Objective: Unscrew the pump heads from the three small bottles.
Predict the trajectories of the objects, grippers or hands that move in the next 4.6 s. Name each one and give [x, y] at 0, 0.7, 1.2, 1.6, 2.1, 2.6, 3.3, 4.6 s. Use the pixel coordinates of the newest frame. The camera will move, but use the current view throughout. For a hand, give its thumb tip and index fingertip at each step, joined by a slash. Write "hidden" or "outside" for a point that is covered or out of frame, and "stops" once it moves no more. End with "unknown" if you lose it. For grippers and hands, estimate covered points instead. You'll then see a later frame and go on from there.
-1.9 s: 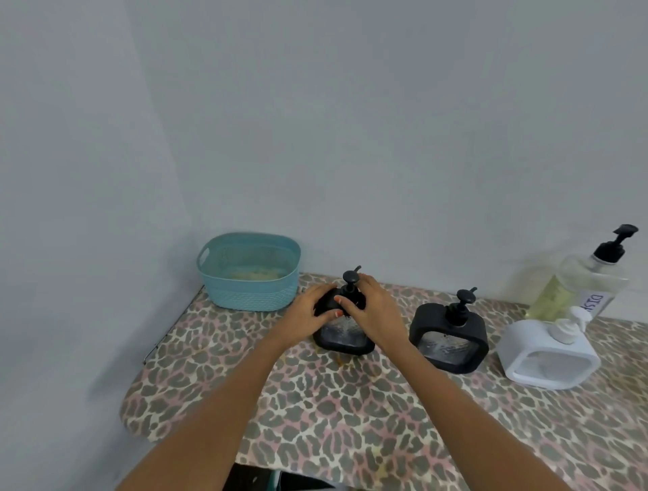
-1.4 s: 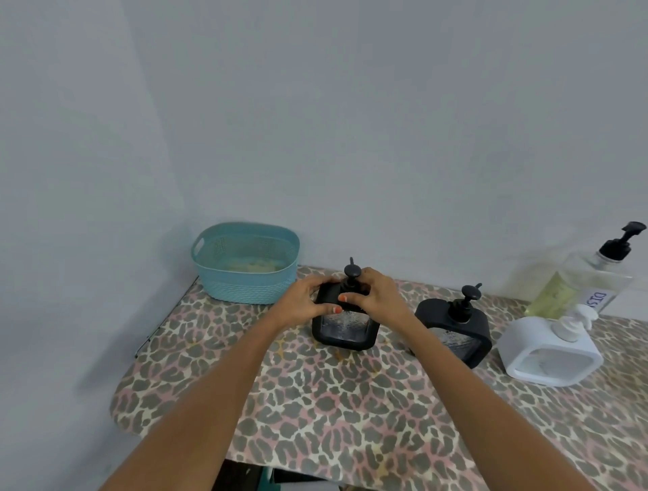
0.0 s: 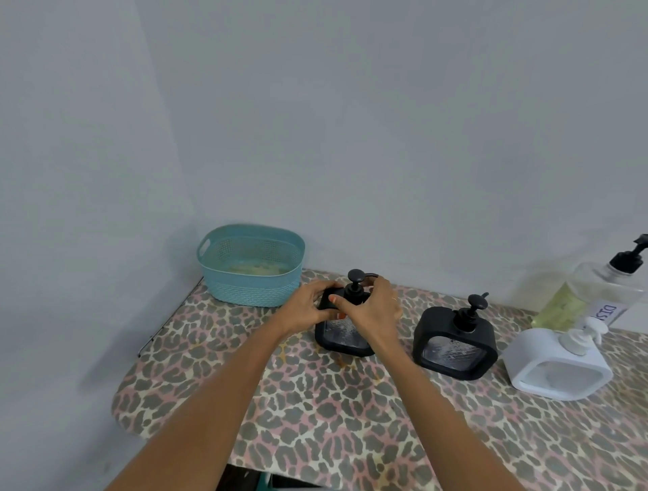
small black pump head: [355, 286] [355, 285] [375, 238] [374, 278] [341, 382] [341, 385] [345, 387] hidden
left hand: [344, 315]/[340, 283] [343, 314]/[340, 283] [346, 315]/[340, 284] [345, 314]/[340, 282] [344, 316]/[340, 284] [347, 312]/[341, 282] [429, 317]/[421, 275] [453, 341]/[446, 304]
right hand: [332, 296]/[357, 280] [342, 294]/[356, 280] [363, 242]/[379, 225] [361, 279]/[371, 266] [332, 367]/[343, 373] [338, 370]/[352, 378] [469, 319]/[480, 318] [449, 319]/[469, 308]

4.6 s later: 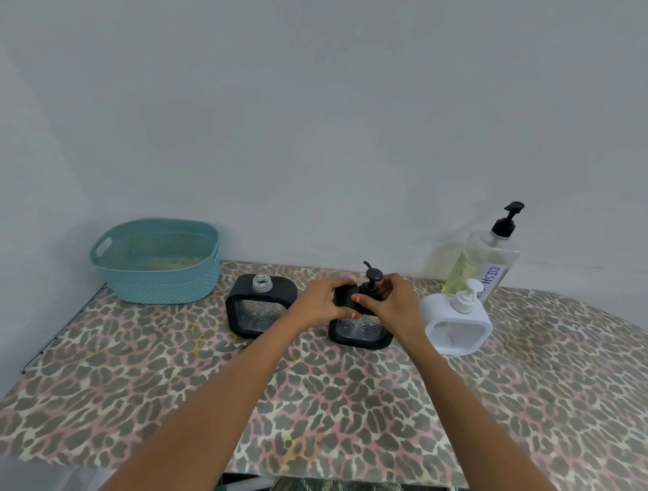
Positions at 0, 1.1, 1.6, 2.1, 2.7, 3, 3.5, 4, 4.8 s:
small black pump head: [372, 285] [371, 283] [372, 284] [370, 284] [385, 253] [396, 246] [378, 351] [362, 377] [367, 379]
left hand: [359, 314]/[356, 281] [357, 314]/[353, 280] [358, 313]/[354, 280] [357, 313]/[355, 281] [359, 315]/[355, 281] [359, 315]/[354, 280] [359, 313]/[352, 279] [361, 314]/[354, 280] [396, 298]/[392, 259]
right hand: [354, 295]/[374, 282] [358, 292]/[379, 275] [354, 289]/[373, 280] [354, 293]/[374, 280] [375, 256]/[390, 239] [386, 249]/[401, 230] [368, 340]/[375, 342] [352, 366]/[360, 368] [422, 328]/[429, 327]

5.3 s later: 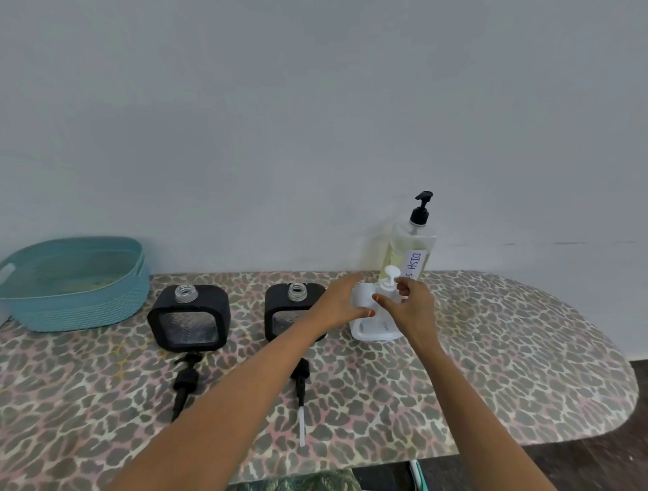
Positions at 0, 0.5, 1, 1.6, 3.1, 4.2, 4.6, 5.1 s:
white pump head: [388, 284] [388, 281] [388, 282] [388, 281] [389, 282] [398, 267] [421, 236] [416, 309]
left hand: [375, 311]/[363, 273] [377, 310]/[374, 286] [374, 310]/[375, 293] [375, 309]/[374, 287] stops
right hand: [374, 294]/[394, 278] [376, 289]/[387, 286] [370, 291]/[390, 284] [370, 287]/[394, 278] [371, 291]/[395, 275] [389, 273]/[402, 260] [414, 244]/[426, 226] [410, 313]/[411, 299]

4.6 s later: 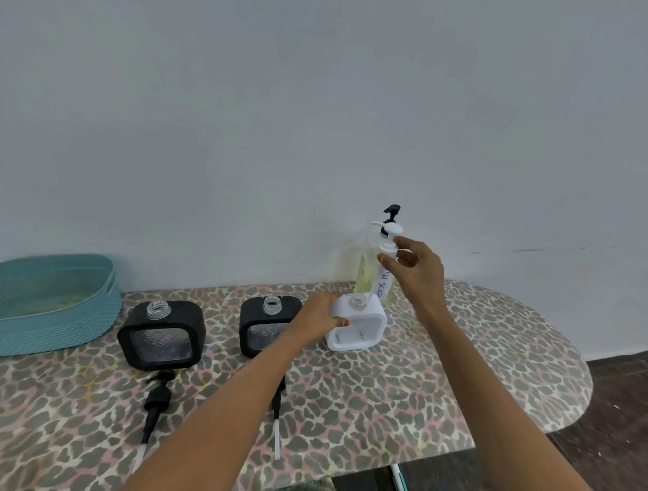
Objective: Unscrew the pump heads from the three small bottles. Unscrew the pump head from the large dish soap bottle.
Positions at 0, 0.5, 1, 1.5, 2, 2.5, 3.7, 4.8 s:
white pump head: [388, 247] [385, 320] [369, 370] [367, 372] [366, 383] stops
large clear dish soap bottle: [376, 268] [376, 268] [376, 268] [376, 268] [376, 268] [380, 265] [378, 256] [327, 384]
large black pump head with long tube: [391, 218] [391, 218] [391, 218] [391, 218] [391, 218] [391, 218] [402, 179] [343, 309]
left hand: [349, 322]/[346, 297] [349, 323]/[344, 299] [349, 323]/[343, 296] [350, 322]/[344, 296] [360, 283]/[343, 262] [381, 261]/[359, 235] [385, 236]/[365, 192] [337, 368]/[319, 318]
right hand: [381, 255]/[392, 238] [380, 321]/[382, 308] [365, 366]/[367, 365] [364, 368]/[366, 366] [394, 314]/[398, 309] [381, 284]/[399, 262] [368, 266]/[386, 236] [323, 390]/[342, 350]

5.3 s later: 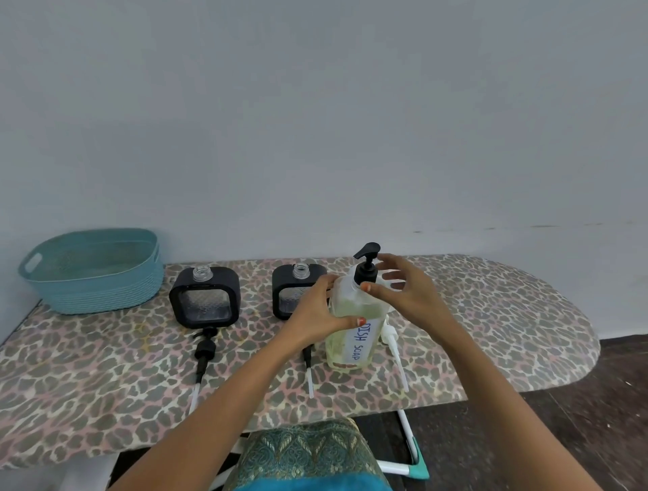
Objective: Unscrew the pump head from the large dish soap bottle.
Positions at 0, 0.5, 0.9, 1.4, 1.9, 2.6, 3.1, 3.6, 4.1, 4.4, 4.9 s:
large black pump head with long tube: [367, 270] [369, 265] [368, 266] [369, 265] [368, 264] [367, 266] [367, 267] [368, 267] [367, 266] [367, 266] [384, 242]
left hand: [366, 319]/[344, 276] [372, 308]/[356, 271] [372, 307]/[351, 266] [374, 309]/[355, 269] [372, 309]/[354, 269] [374, 311]/[354, 271] [373, 311]/[354, 272] [371, 309]/[359, 273] [373, 309]/[359, 272] [372, 310]/[354, 269] [372, 311]/[353, 271]
right hand: [361, 283]/[375, 252] [351, 274]/[360, 272] [357, 283]/[349, 267] [356, 280]/[359, 255] [351, 278]/[358, 259] [355, 283]/[361, 263] [352, 279]/[360, 264] [347, 273]/[365, 260] [345, 270]/[365, 247] [359, 278]/[361, 249] [363, 248]/[374, 242]

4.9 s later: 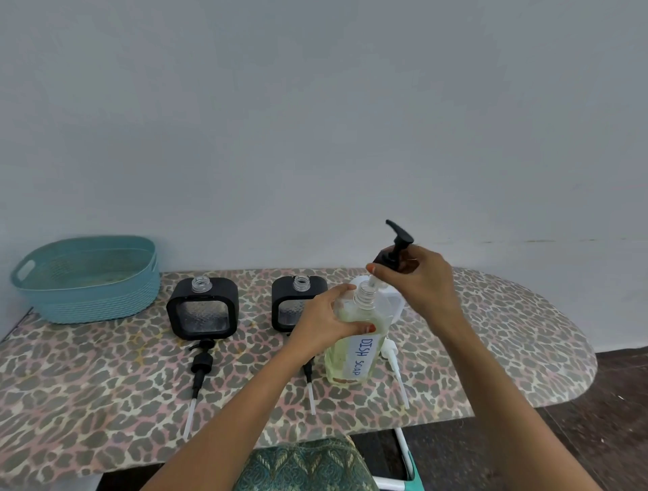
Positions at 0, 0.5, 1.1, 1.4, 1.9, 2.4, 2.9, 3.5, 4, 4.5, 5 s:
large black pump head with long tube: [389, 258] [466, 241] [534, 229] [549, 230] [558, 242] [580, 293] [533, 361] [521, 371] [512, 374] stops
right hand: [368, 264]/[378, 258] [442, 236]/[446, 237] [509, 217]/[511, 216] [527, 218]/[524, 216] [542, 227]/[530, 227] [570, 276]/[563, 279] [520, 346]/[528, 366] [512, 354]/[516, 378] [468, 323]/[470, 331] [350, 350]/[372, 291] [346, 352]/[353, 316]

